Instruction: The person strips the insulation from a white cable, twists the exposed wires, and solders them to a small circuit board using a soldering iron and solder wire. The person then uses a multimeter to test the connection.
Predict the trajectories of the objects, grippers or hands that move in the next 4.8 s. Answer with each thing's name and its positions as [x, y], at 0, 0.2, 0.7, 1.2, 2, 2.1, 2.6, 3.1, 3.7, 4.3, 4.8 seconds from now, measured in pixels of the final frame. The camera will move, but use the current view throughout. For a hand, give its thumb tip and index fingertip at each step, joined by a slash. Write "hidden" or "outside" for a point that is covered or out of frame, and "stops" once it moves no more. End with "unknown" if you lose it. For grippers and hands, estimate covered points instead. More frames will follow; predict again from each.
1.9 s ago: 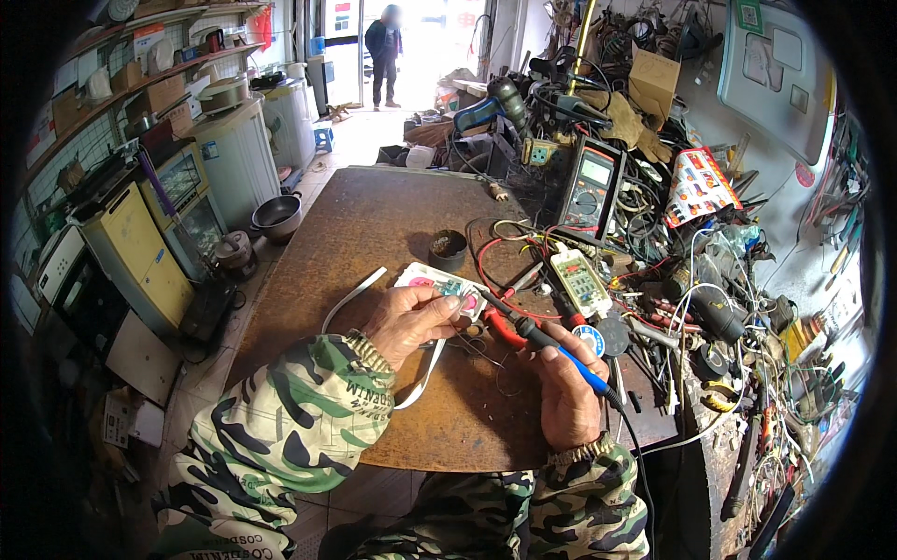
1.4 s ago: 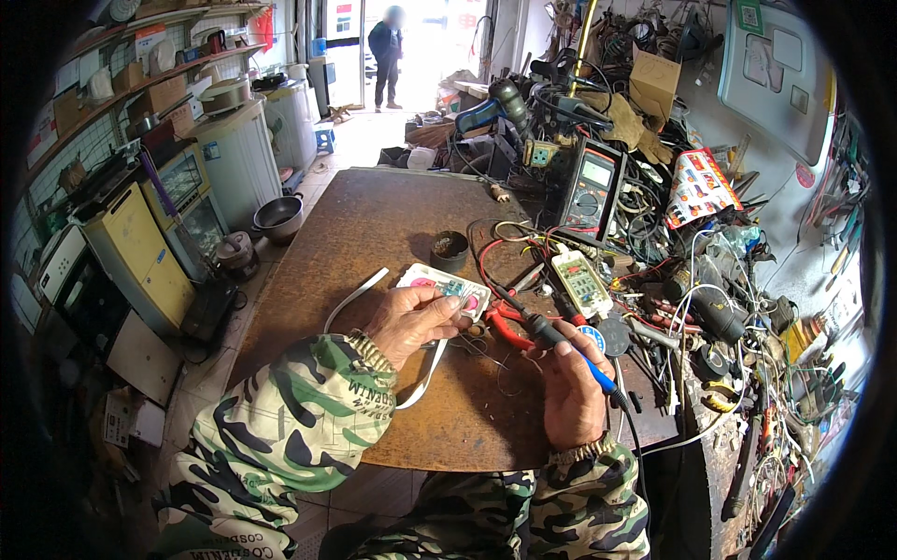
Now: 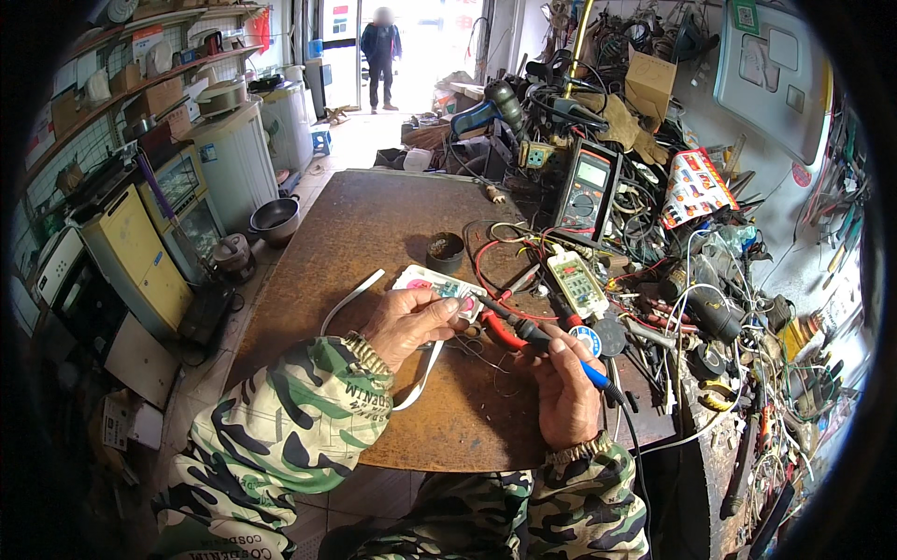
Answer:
blue and black soldering iron: [547, 343] [546, 343] [547, 341] [540, 344] [554, 342] [550, 341] [555, 336] [558, 336] [512, 324] [521, 323] [528, 327]
flat white cable: [422, 382] [422, 382] [422, 383] [421, 383] [423, 386] [423, 384] [428, 383] [423, 389] [417, 400] stops
left hand: [452, 301]/[462, 306] [451, 302]/[462, 306] [451, 303]/[463, 305] [451, 302]/[462, 305] [453, 301]/[466, 305] [453, 301]/[465, 304] [455, 301]/[466, 306] [463, 317]/[463, 323] [475, 344]/[479, 332] stops
right hand: [561, 343]/[542, 326] [561, 343]/[543, 326] [559, 347]/[545, 326] [551, 350]/[542, 327] [563, 349]/[553, 323] [561, 349]/[553, 324] [562, 351]/[558, 322] [535, 346]/[548, 309] [499, 352]/[491, 311] [502, 347]/[504, 309] [510, 344]/[513, 309]

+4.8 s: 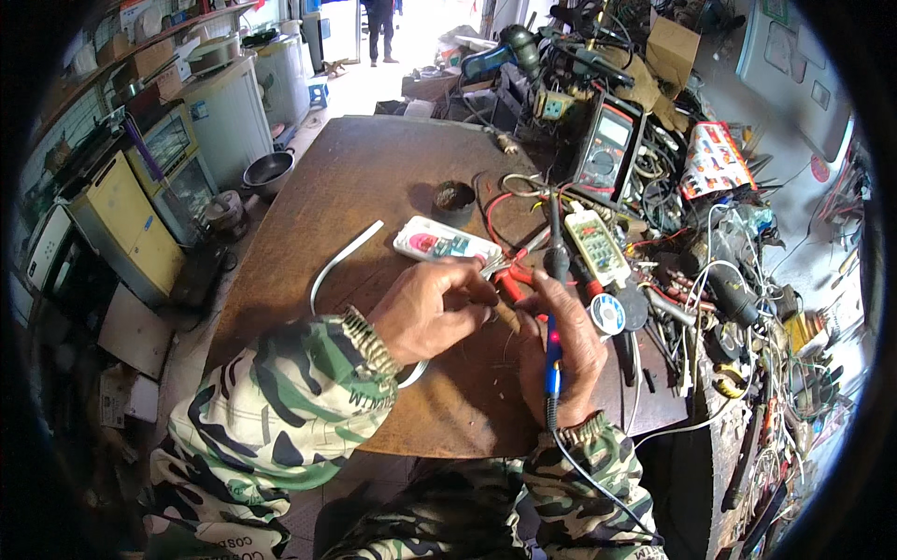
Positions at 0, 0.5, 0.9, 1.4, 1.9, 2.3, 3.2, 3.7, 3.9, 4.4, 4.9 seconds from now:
blue and black soldering iron: [556, 294] [560, 290] [594, 306] [578, 323] [580, 321] [575, 319] [574, 320] [577, 321] [578, 320] [570, 319] [567, 318]
flat white cable: [418, 372] [427, 364] [433, 353] stops
left hand: [486, 310]/[490, 297] [493, 310]/[494, 301] [468, 257]/[480, 261] [456, 253]/[466, 251] [455, 249]/[460, 250] [454, 250]/[461, 250] [459, 253]/[464, 253] [458, 253]/[465, 254] [456, 250]/[469, 252] stops
right hand: [534, 311]/[541, 273] [530, 315]/[545, 274] [597, 321]/[602, 273] [606, 335]/[582, 303] [603, 321]/[575, 298] [600, 319]/[572, 297] [598, 318]/[572, 297] [600, 319]/[573, 299] [600, 321]/[573, 297] [591, 322]/[569, 297] [591, 320]/[567, 296]

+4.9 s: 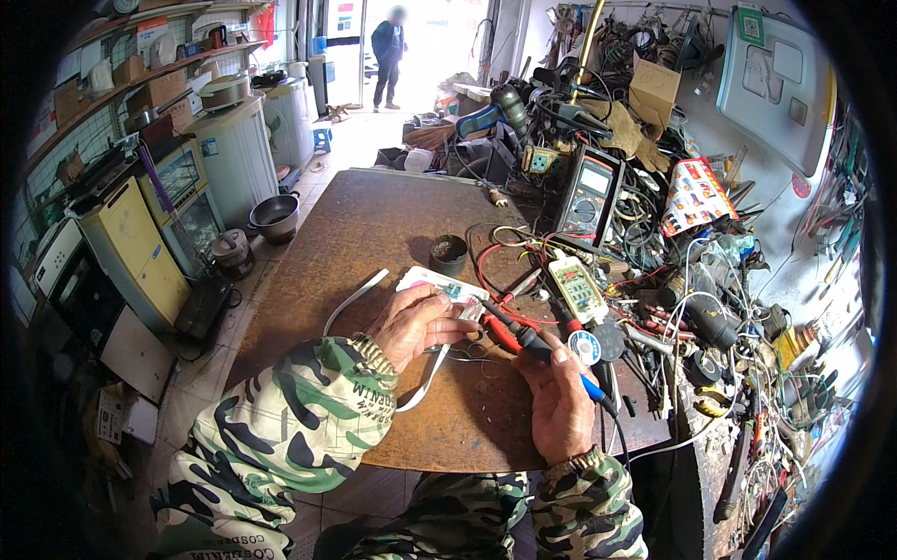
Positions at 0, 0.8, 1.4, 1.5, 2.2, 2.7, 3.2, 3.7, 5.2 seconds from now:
blue and black soldering iron: [544, 351] [549, 353] [547, 353] [549, 352] [551, 352] [550, 352] [563, 351] [559, 361] [541, 374]
left hand: [445, 292]/[462, 295] [447, 294]/[460, 295] [446, 295]/[461, 296] [445, 294]/[461, 294] [445, 295]/[458, 296] [447, 298]/[460, 296] [447, 295]/[456, 296] [436, 289]/[447, 287] [428, 285]/[436, 285]
right hand: [564, 353]/[543, 333] [567, 354]/[549, 335] [566, 353]/[545, 334] [567, 353]/[545, 334] [570, 355]/[551, 335] [569, 354]/[550, 334] [584, 355]/[562, 335] [558, 365]/[555, 341] [536, 378]/[543, 353]

